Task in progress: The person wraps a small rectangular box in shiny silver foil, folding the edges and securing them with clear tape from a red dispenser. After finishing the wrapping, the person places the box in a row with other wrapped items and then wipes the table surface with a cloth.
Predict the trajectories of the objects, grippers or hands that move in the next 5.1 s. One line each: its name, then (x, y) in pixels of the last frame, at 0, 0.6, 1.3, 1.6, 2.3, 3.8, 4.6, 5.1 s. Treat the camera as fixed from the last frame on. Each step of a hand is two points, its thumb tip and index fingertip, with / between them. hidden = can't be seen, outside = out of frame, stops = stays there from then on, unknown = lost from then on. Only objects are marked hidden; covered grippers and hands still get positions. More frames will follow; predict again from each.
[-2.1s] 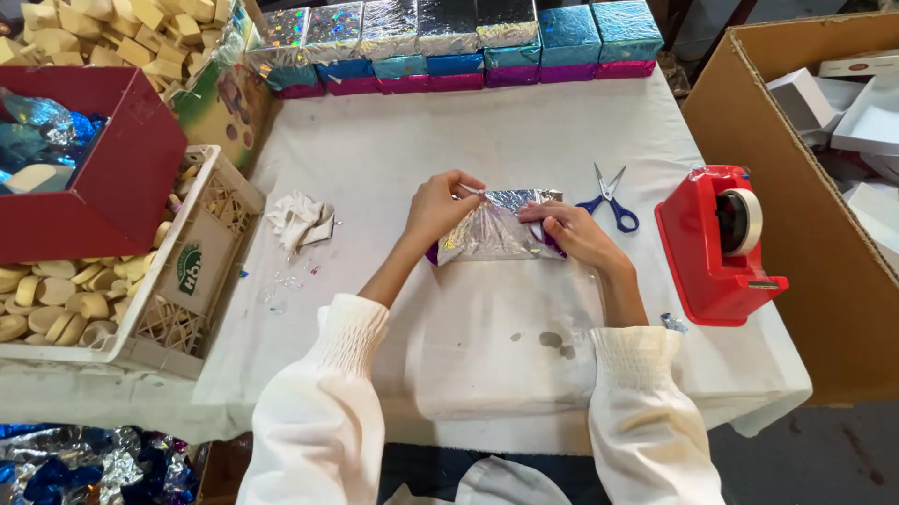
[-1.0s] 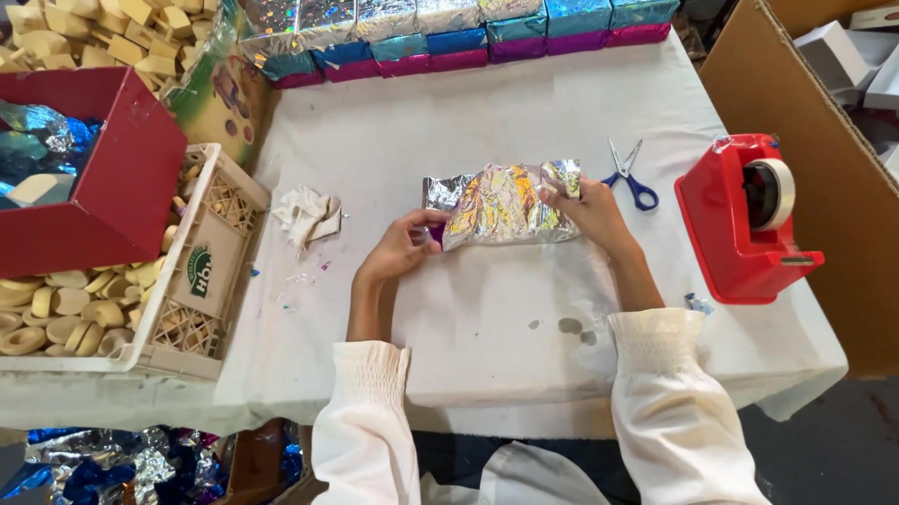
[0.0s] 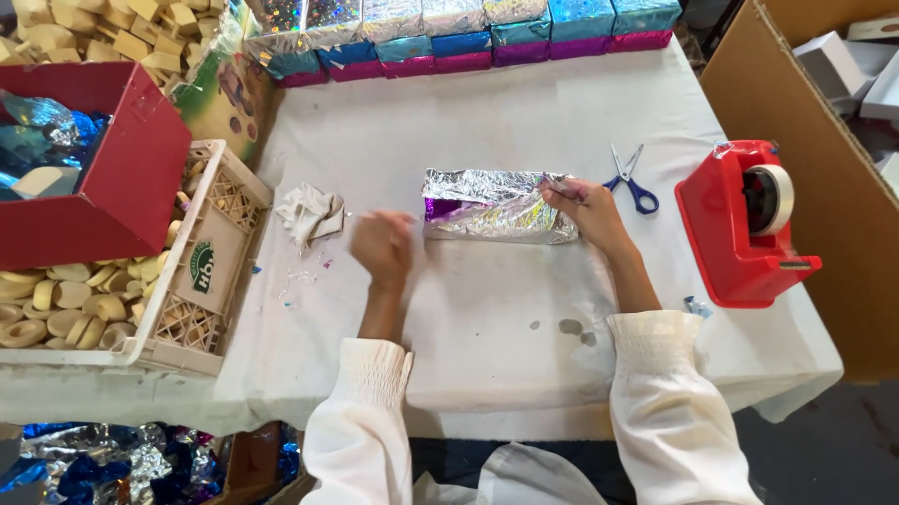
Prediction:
box wrapped in silver foil: (501, 206) (505, 208) (505, 202) (503, 198) (505, 199) (517, 234) (521, 226) (514, 231)
left hand: (400, 216)/(410, 222) (506, 228)/(508, 197) (508, 202)/(509, 182) (506, 192)/(507, 169) (509, 188)/(510, 170) (511, 218)/(486, 209) (520, 240)/(522, 223) (531, 237)/(516, 208)
right hand: (545, 196)/(545, 190) (546, 199)/(547, 193) (563, 216)/(572, 216) (572, 231)/(575, 229) (520, 203)/(519, 179) (538, 204)/(529, 189) (531, 202)/(529, 191) (529, 203)/(530, 188)

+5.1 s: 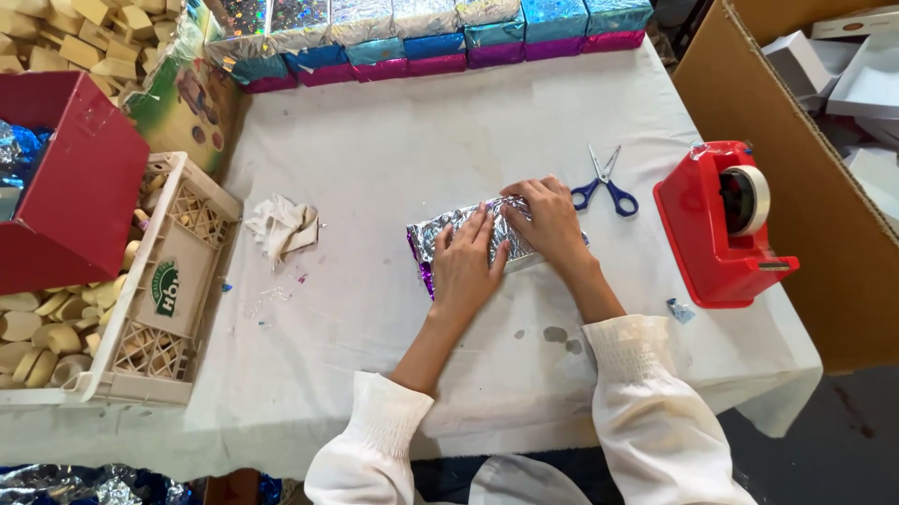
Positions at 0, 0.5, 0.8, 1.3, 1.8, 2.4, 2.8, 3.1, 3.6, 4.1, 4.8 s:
strip of clear tape: hidden hidden hidden hidden hidden (785, 200) (788, 240) (797, 250) (786, 276) (786, 266) (779, 290)
left hand: (506, 242)/(490, 213) (495, 243)/(488, 215) (499, 232)/(488, 216) (497, 231)/(490, 214) (493, 232)/(487, 212) stops
right hand: (503, 208)/(504, 193) (507, 202)/(518, 189) (502, 196)/(514, 190) (763, 171)/(776, 168) (781, 243)/(774, 252) (809, 215)/(806, 211) (811, 255)/(825, 231) (834, 268)/(869, 257) (800, 300)/(828, 306) (815, 283)/(848, 294) (757, 299)/(776, 305)

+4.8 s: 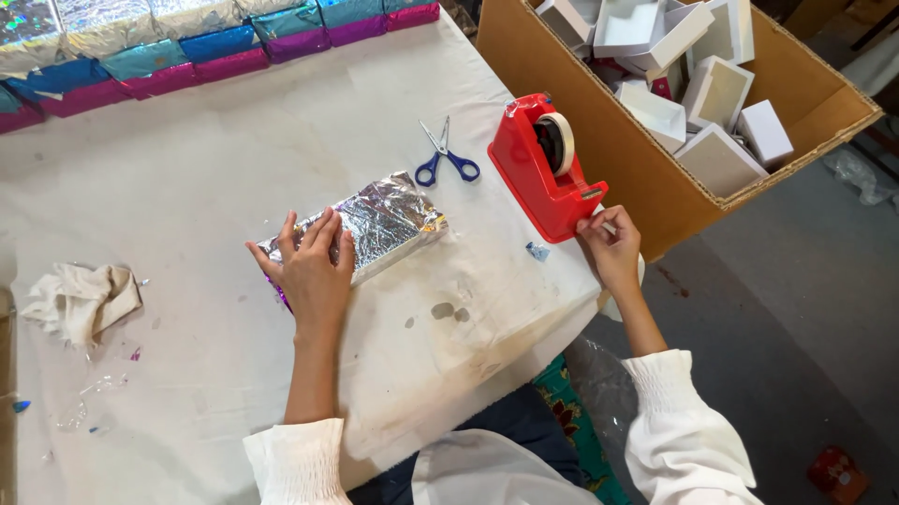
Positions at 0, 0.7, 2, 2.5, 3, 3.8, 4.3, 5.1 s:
strip of clear tape: (597, 212) (557, 234) (326, 196) (325, 192) (320, 197) (325, 197) hidden hidden
right hand: (585, 224)/(598, 224) (562, 235)/(562, 223) (347, 207)/(324, 187) (349, 196)/(320, 177) (348, 194)/(311, 184) (347, 209)/(312, 185) (355, 186)/(342, 179) (370, 216)/(347, 204)

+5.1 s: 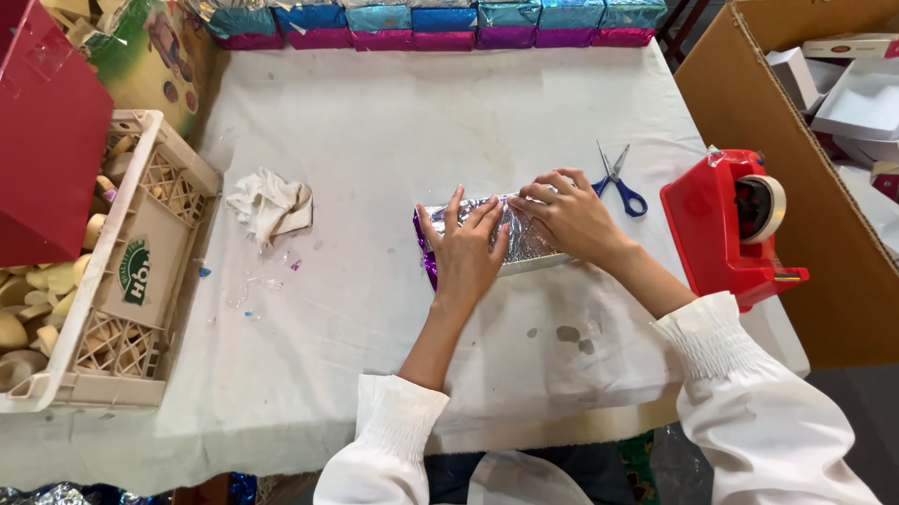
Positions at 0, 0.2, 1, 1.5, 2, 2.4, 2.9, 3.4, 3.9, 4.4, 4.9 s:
box wrapped in silver foil: (499, 236) (499, 235) (502, 238) (499, 237) (502, 238) (509, 235) (519, 212) (520, 214) (518, 210) (527, 213) (525, 214)
left hand: (505, 227)/(499, 207) (505, 227)/(500, 208) (505, 230)/(500, 211) (506, 230)/(502, 209) (505, 230)/(501, 210) (517, 233)/(505, 204) (478, 220)/(461, 179) (503, 235)/(480, 202) (492, 226)/(472, 200) (508, 231)/(484, 184) (504, 225)/(483, 187)
right hand: (530, 217)/(512, 199) (531, 213)/(515, 197) (523, 217)/(515, 196) (527, 212)/(516, 188) (536, 186)/(519, 193) (562, 176)/(541, 190) (558, 190)/(559, 223) (543, 216)/(555, 202) (547, 202)/(545, 179) (569, 208)/(586, 189) (561, 211)/(583, 170)

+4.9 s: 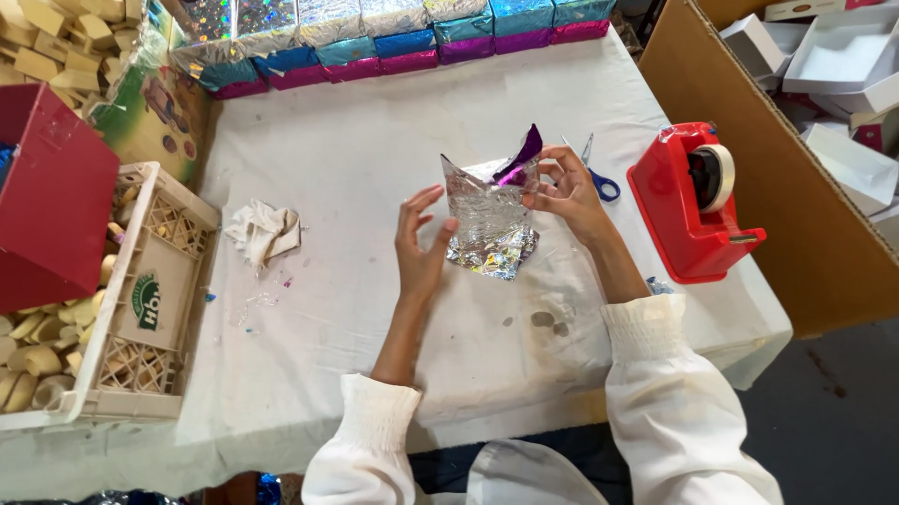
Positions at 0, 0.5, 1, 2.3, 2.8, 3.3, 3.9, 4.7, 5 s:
left hand: (466, 223)/(444, 190) (489, 175)/(478, 156) (487, 175)/(477, 169) (482, 148)/(471, 145) (479, 142)/(468, 140) (479, 130)/(468, 133) (494, 170)/(479, 144) (473, 120)/(470, 101) (495, 167)/(480, 157)
right hand: (523, 203)/(539, 161) (521, 204)/(535, 162) (522, 203)/(536, 162) (523, 201)/(539, 159) (521, 201)/(539, 163) (519, 200)/(539, 158) (521, 200)/(533, 161) (518, 204)/(512, 175) (519, 205)/(515, 173)

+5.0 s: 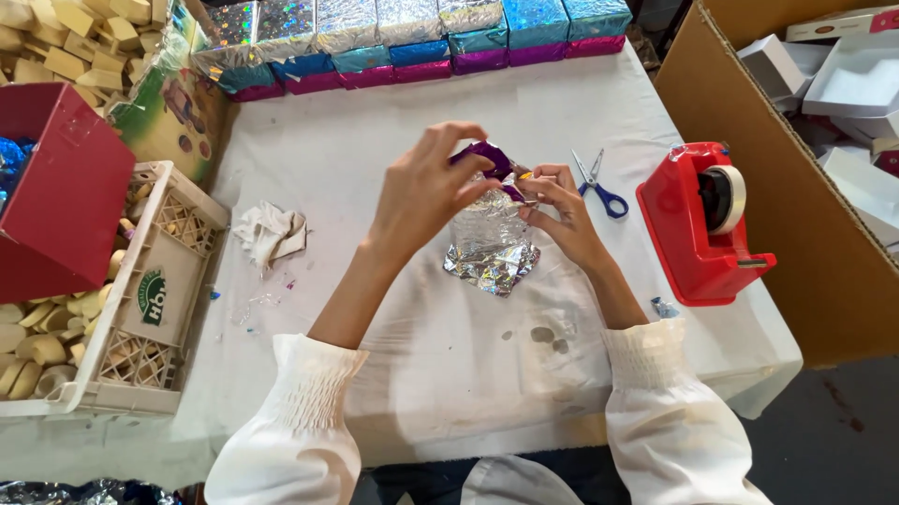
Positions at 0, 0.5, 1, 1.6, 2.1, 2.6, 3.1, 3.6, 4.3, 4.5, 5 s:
box wrapped in silver foil: (490, 222) (494, 219) (489, 224) (487, 219) (488, 224) (492, 229) (488, 233) (490, 234) (489, 234) (493, 234) (491, 241)
left hand: (495, 177)/(479, 167) (487, 209)/(486, 195) (505, 196)/(488, 194) (432, 199)/(434, 192) (478, 224)/(467, 204) (480, 203)/(469, 196) (486, 211)/(445, 156) (470, 185)/(463, 176) (490, 195)/(465, 175) (480, 214)/(443, 167) (474, 211)/(472, 201)
right hand: (521, 216)/(517, 185) (523, 217)/(542, 167) (520, 214)/(518, 183) (519, 216)/(518, 184) (518, 223)/(519, 185) (525, 203)/(522, 193) (518, 212)/(512, 201) (518, 211)/(515, 202) (513, 213)/(510, 202) (515, 214)/(512, 201) (517, 214)/(552, 158)

